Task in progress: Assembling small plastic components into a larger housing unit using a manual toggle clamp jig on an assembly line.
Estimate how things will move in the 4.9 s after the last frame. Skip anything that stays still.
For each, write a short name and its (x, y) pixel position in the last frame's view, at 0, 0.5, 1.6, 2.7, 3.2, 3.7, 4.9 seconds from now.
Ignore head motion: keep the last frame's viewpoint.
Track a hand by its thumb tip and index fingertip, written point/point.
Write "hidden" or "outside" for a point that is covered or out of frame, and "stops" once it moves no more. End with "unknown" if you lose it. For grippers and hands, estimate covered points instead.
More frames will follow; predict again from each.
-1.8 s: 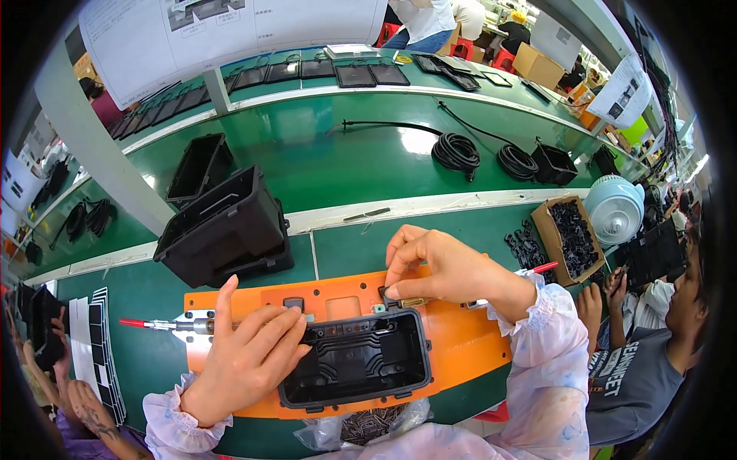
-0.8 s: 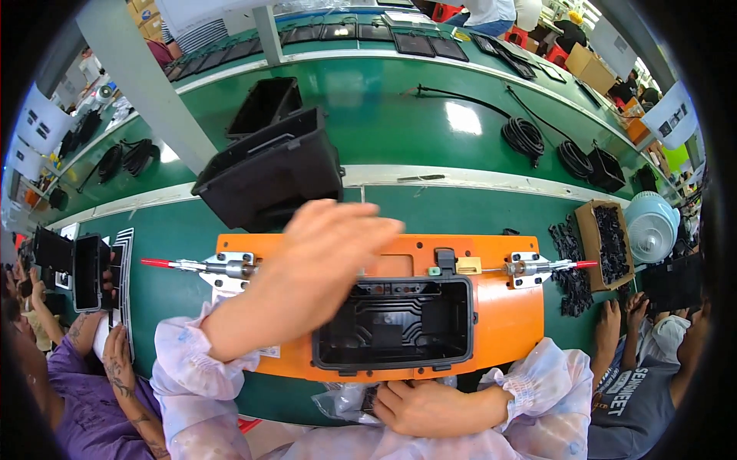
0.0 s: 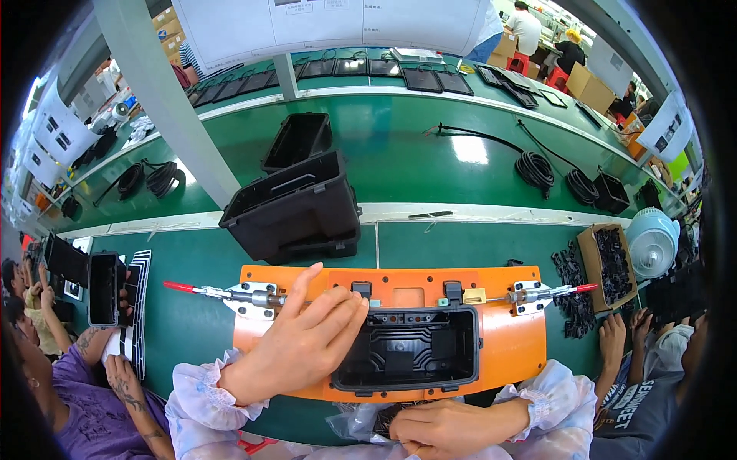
red-handled toggle clamp lever: (585, 287) (585, 287) (585, 287) (580, 288) (583, 277) hidden (533, 289)
left hand: (342, 335)/(356, 305) (318, 332)/(333, 305) (331, 335)/(357, 309) (427, 336)/(454, 304) (425, 335)/(445, 308) (350, 292)/(359, 235) (206, 276)/(203, 246)
right hand: (406, 444)/(406, 437) (366, 288)/(369, 282) (475, 299)/(474, 289) (589, 270)/(598, 259) (613, 237)/(594, 241) (485, 302)/(488, 252) (391, 333)/(366, 308)

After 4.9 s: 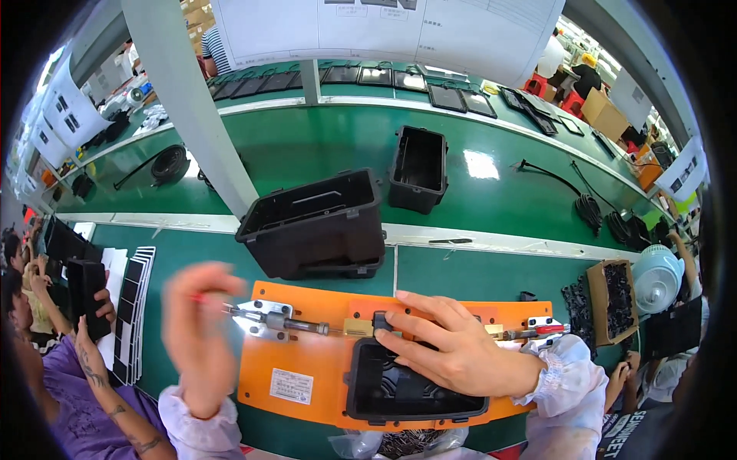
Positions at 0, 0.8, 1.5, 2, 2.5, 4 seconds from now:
black plastic housing: (412, 384) (412, 384) (412, 384) (419, 366) (422, 381) (483, 178)
black plastic housing: (418, 168) (418, 168) (418, 168) (418, 168) (492, 185) (432, 388)
red-handled toggle clamp lever: (549, 329) (538, 331) (587, 325) (597, 326) stops
red-handled toggle clamp lever: (203, 299) (304, 324) (174, 285) (184, 296) stops
left hand: (219, 291)/(219, 259) (321, 324)/(319, 303) (136, 267)/(144, 252) (451, 236)/(463, 207) (451, 201)/(456, 187) (335, 395)/(365, 373)
right hand: (406, 361)/(385, 336) (515, 332)/(524, 299) (599, 307)/(592, 302) (407, 422)/(410, 399) (416, 441)/(411, 425) (507, 195)/(505, 183)

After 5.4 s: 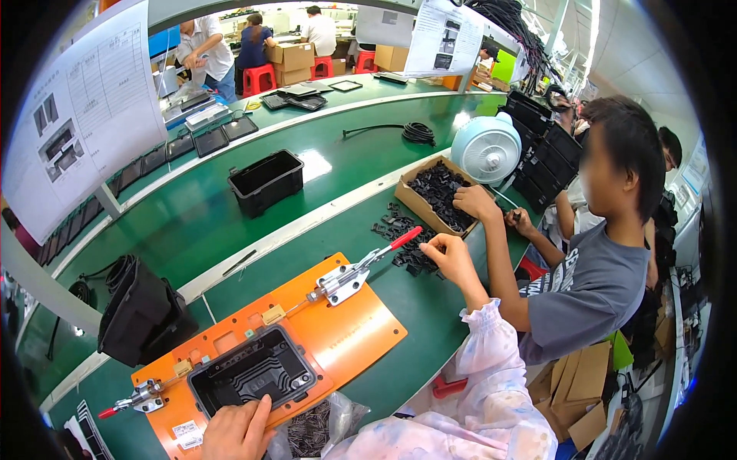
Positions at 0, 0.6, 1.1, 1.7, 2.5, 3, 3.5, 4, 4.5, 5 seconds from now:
black plastic housing: (252, 375) (251, 378) (271, 382) stops
small black latch clip: hidden hidden (195, 312) (207, 359) (209, 358) (207, 358) (205, 357) (203, 357) hidden hidden
small black latch clip: hidden hidden (209, 292) (214, 328) hidden hidden hidden (271, 290) (261, 288) (260, 314)
left hand: (269, 433)/(265, 398) (276, 444)/(268, 404) (183, 391)/(167, 369) (206, 389)/(194, 367) (209, 380)/(192, 353) (200, 393)/(202, 371) (187, 387)/(197, 367) (207, 391)/(213, 367) (222, 380)/(228, 356) (241, 370)/(245, 343)
right hand: (425, 246)/(426, 251) (422, 240)/(423, 226) (191, 312)/(190, 310) (206, 358)/(210, 354) (209, 357)/(203, 346) (205, 338)/(203, 322) (240, 330)/(233, 324) (282, 294)/(263, 283) (273, 295)/(245, 277) (284, 330)/(272, 324)

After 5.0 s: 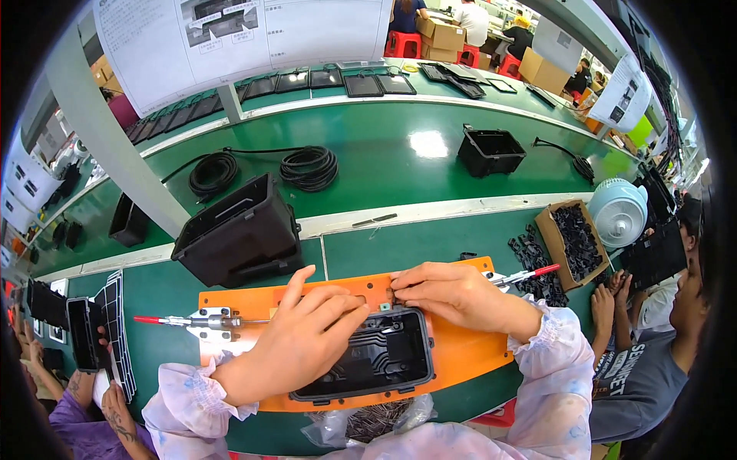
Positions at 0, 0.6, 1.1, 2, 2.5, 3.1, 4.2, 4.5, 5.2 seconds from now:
left hand: (342, 335)/(364, 311) (363, 328)/(387, 310) (367, 329)/(398, 309) (277, 328)/(296, 308) (288, 335)/(310, 317) (289, 346)/(310, 319) (280, 339)/(293, 319) (333, 337)/(360, 321) (385, 336)/(401, 307)
right hand: (410, 311)/(401, 301) (410, 300)/(409, 296) (420, 294)/(407, 287) (389, 442)/(382, 431) (388, 442)/(378, 432) (313, 301)/(310, 290) (434, 302)/(424, 282) (429, 310)/(421, 284) (565, 245)/(546, 239)

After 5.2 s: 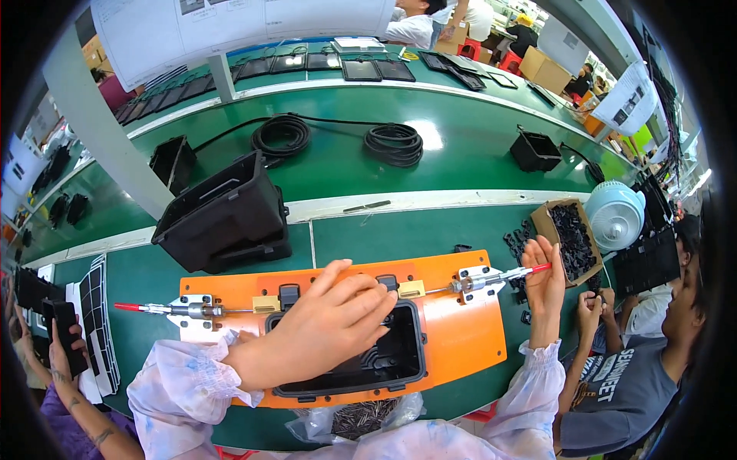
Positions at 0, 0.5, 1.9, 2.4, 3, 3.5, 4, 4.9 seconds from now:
black plastic housing: (363, 354) (363, 354) (363, 354) (363, 354) (363, 354) (363, 354) (349, 347) (444, 147)
black plastic housing: (173, 163) (173, 163) (173, 163) (173, 163) (173, 163) (173, 163) (229, 137) (310, 92)
red-handled toggle clamp lever: (539, 268) (467, 286) (474, 280) (474, 280) (469, 287) (542, 270) stops
red-handled toggle clamp lever: (128, 307) (128, 307) (111, 304) (198, 315) (217, 313) (119, 306) hidden hidden
left hand: (374, 329)/(392, 300) (380, 328)/(396, 300) (76, 297)/(81, 261) (213, 317)/(213, 278) (220, 313)/(216, 278) (87, 294)/(87, 273) (233, 144)/(218, 148) (264, 107)/(268, 92)
right hand: (559, 243)/(540, 235) (444, 271)/(440, 247) (330, 332)/(306, 310) (335, 338)/(304, 311) (456, 287)/(447, 251) (552, 245)/(543, 242) (352, 406)/(344, 377) (462, 166)/(457, 156)

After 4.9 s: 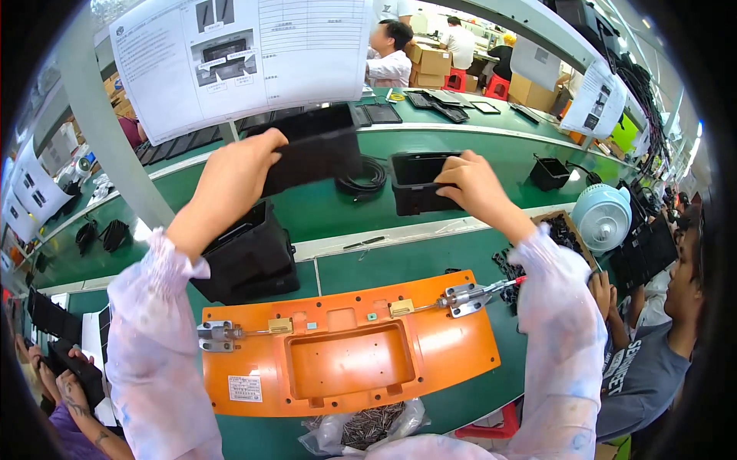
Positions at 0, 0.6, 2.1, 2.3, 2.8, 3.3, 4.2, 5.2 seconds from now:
black plastic housing: (427, 182) (411, 183) (441, 191) (441, 191) (442, 185) (445, 181) (474, 184) (474, 184)
black plastic housing: (306, 147) (376, 342) (345, 352) (339, 352) (343, 356) (337, 352) (346, 353) (345, 361)
left hand: (270, 160)/(272, 147) (331, 398)/(352, 373) (321, 418)/(339, 385) (312, 420)/(328, 387) (314, 412)/(330, 392) (312, 414)/(330, 383) (328, 415)/(334, 381) (254, 364)/(255, 346)
right hand: (444, 197)/(439, 188) (423, 189)/(423, 182) (541, 234)/(544, 223) (542, 245)/(544, 235) (452, 192)/(454, 192) (466, 187)/(465, 166) (523, 303)/(529, 298) (524, 306)/(530, 306)

